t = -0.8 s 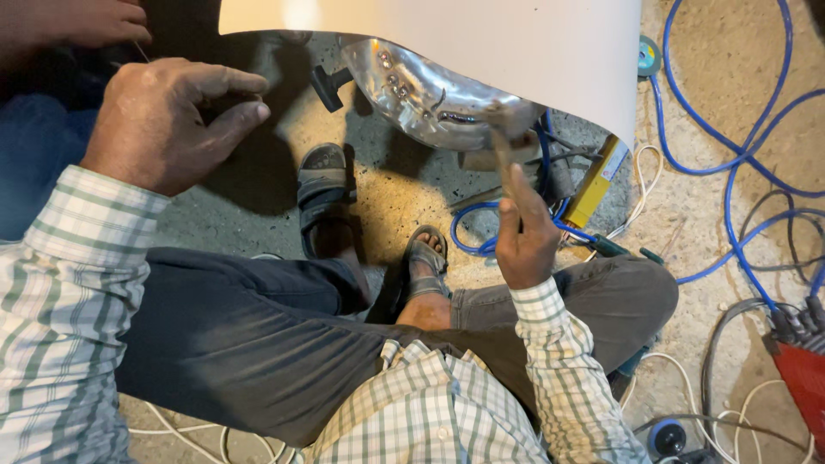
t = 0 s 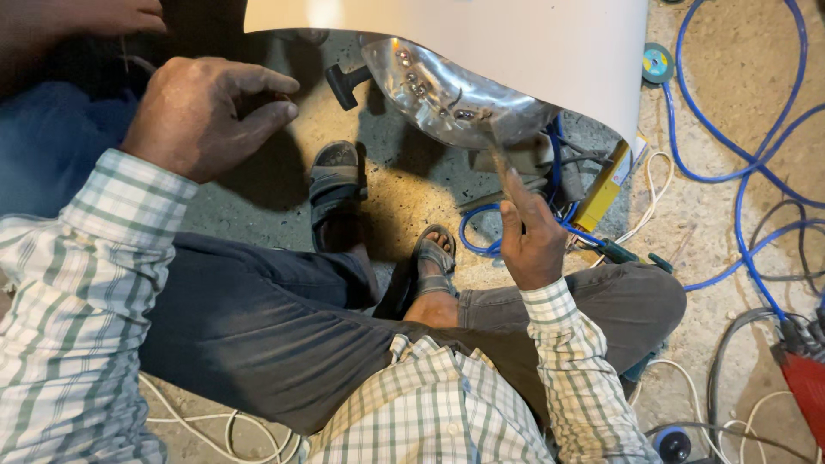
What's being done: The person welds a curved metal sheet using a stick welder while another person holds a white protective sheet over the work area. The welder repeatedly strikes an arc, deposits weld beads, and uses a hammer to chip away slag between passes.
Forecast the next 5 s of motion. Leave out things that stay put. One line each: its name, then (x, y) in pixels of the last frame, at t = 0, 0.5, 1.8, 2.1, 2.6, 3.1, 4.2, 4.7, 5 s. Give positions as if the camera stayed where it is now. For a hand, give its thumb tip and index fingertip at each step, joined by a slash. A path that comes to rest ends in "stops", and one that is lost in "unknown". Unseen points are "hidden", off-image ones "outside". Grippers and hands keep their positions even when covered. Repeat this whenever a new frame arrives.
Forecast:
wooden-handled hammer: (500, 162) (466, 156) (526, 145) (529, 162) (500, 132) (492, 159) (450, 138) (436, 184) (446, 259)
left hand: (290, 109)/(286, 83) (308, 123)/(302, 95) (347, 168)/(346, 142) (363, 188)/(367, 159) (343, 195)/(346, 163) (283, 190)/(285, 157) (250, 188)/(247, 152) (256, 192)/(251, 154) (313, 236)/(321, 182)
right hand: (509, 203)/(520, 174) (479, 200)/(477, 170) (539, 190)/(539, 150) (550, 211)/(546, 173) (515, 182)/(522, 135) (493, 204)/(501, 158) (504, 178)/(483, 153) (489, 225)/(470, 199) (475, 282)/(465, 261)

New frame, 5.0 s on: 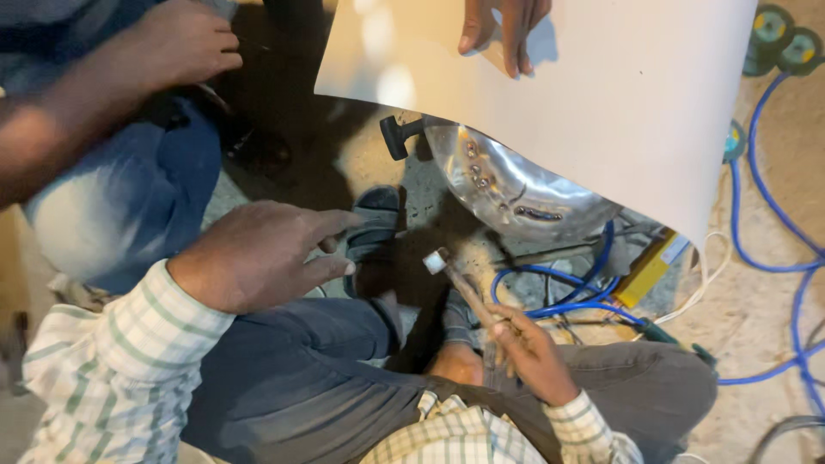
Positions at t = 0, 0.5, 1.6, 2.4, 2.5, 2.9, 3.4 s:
wooden-handled hammer: (470, 298) (614, 245) (555, 236) (486, 286) (484, 275) (471, 268) (471, 268)
left hand: (344, 272)/(359, 216) (412, 354)/(413, 335) (369, 326)/(377, 308) (348, 302)/(352, 264) (353, 280)/(392, 210) (370, 217)/(400, 136) (308, 231)/(317, 180)
right hand: (497, 327)/(489, 302) (624, 310)/(649, 266) (574, 293)/(586, 247) (511, 320)/(498, 292) (507, 317)/(501, 288) (477, 337)/(472, 314) (461, 326)/(462, 302)

